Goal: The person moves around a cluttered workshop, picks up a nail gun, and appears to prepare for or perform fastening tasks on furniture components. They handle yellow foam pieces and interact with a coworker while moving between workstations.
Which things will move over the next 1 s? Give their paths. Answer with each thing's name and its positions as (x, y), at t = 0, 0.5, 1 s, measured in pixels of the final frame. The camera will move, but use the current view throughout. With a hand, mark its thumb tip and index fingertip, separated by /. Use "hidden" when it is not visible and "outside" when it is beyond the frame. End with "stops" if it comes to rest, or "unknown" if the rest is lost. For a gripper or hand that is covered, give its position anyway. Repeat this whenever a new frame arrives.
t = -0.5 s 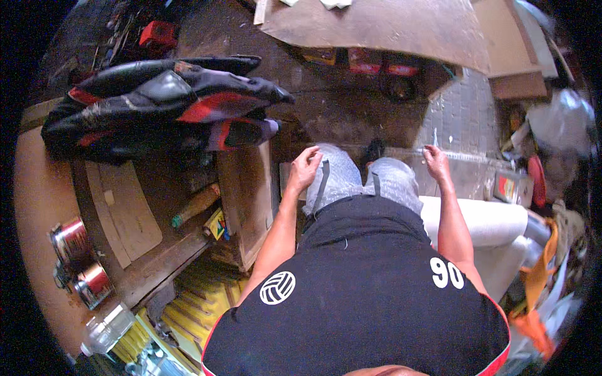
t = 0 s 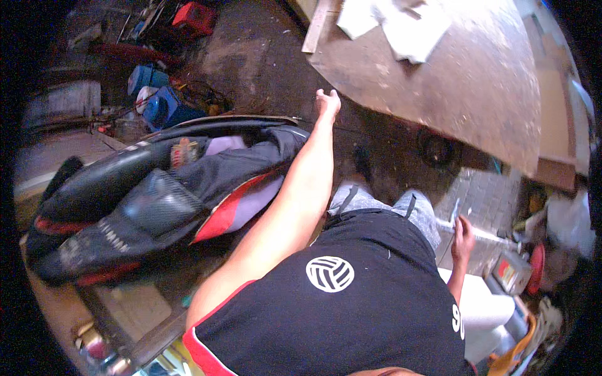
left hand: (337, 89)/(323, 89) (272, 88)/(262, 92) (293, 155)/(291, 158)
right hand: (459, 223)/(460, 218) (430, 132)/(430, 127) (358, 71)/(358, 67)

